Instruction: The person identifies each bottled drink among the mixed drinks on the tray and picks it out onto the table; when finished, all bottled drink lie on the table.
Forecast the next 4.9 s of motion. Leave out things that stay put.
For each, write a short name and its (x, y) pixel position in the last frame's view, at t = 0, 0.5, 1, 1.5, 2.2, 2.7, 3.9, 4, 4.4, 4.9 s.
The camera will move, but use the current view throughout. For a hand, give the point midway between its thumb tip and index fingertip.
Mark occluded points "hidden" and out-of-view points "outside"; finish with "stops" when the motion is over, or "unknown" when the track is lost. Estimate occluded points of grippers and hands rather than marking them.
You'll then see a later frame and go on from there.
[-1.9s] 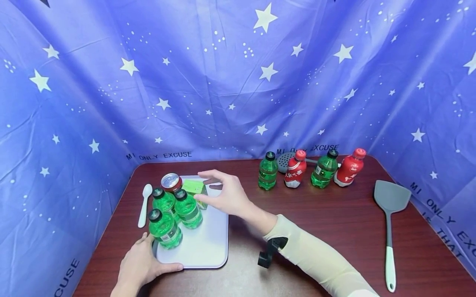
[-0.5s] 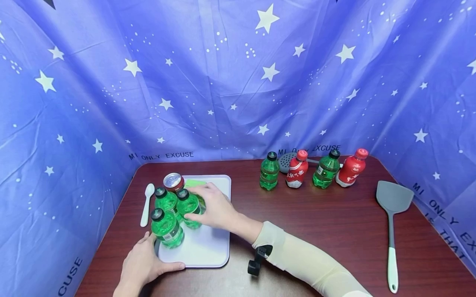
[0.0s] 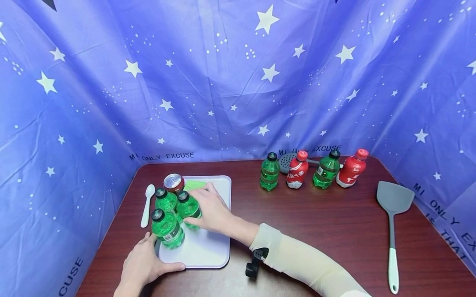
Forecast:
green soda bottle with black cap: (190, 210) (192, 216) (210, 205) (237, 197) (264, 194) (274, 194) stops
right hand: (186, 209) (188, 213) (206, 202) (235, 194) (266, 189) (276, 188) (275, 185) (275, 182) (265, 171) (236, 176)

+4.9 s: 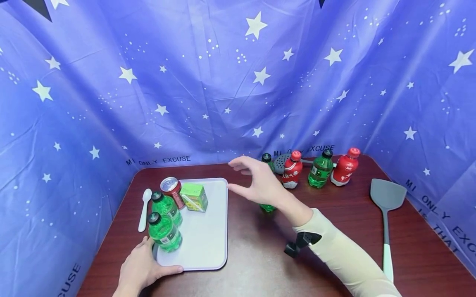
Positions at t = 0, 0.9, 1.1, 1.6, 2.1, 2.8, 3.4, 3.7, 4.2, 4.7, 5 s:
green soda bottle with black cap: (164, 233) (164, 233) (164, 233) (164, 233) (164, 233) (163, 233) (165, 234) (167, 235) (176, 230) (202, 216) (217, 214)
right hand: (231, 177) (176, 216) (172, 222) (165, 226) (163, 226) (160, 229) (163, 233) (162, 234) (171, 227) (198, 216) (214, 214)

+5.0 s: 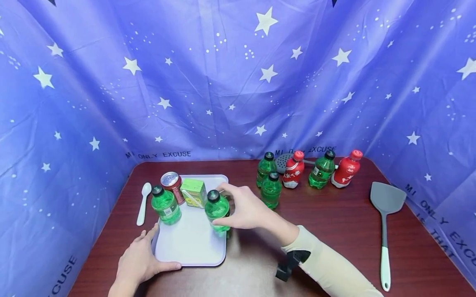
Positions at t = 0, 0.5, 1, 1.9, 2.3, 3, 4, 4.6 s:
green soda bottle with black cap: (218, 211) (243, 211) (260, 208) (289, 207) (300, 203) (306, 193) (302, 189) (302, 191)
right hand: (216, 211) (241, 209) (261, 206) (291, 203) (302, 199) (312, 188) (309, 183) (308, 186)

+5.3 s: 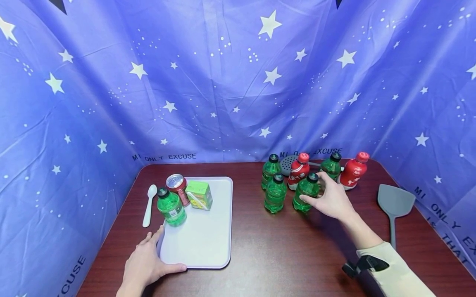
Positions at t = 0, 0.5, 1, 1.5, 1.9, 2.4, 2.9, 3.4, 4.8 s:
right hand: (312, 189) (312, 189) (311, 187) (308, 170) (293, 159) (255, 155) (226, 164) (204, 175) (171, 203)

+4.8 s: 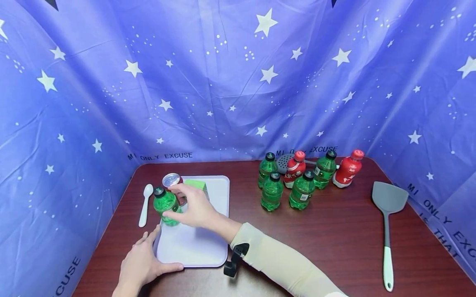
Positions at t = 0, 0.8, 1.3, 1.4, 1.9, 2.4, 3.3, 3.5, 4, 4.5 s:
green soda bottle with black cap: (167, 207) (167, 206) (168, 208) (169, 205) (186, 192) (216, 188) (247, 188) (254, 190) (272, 192) (291, 196)
right hand: (168, 202) (164, 203) (167, 204) (167, 203) (185, 191) (216, 185) (249, 186) (257, 187) (276, 188) (296, 193)

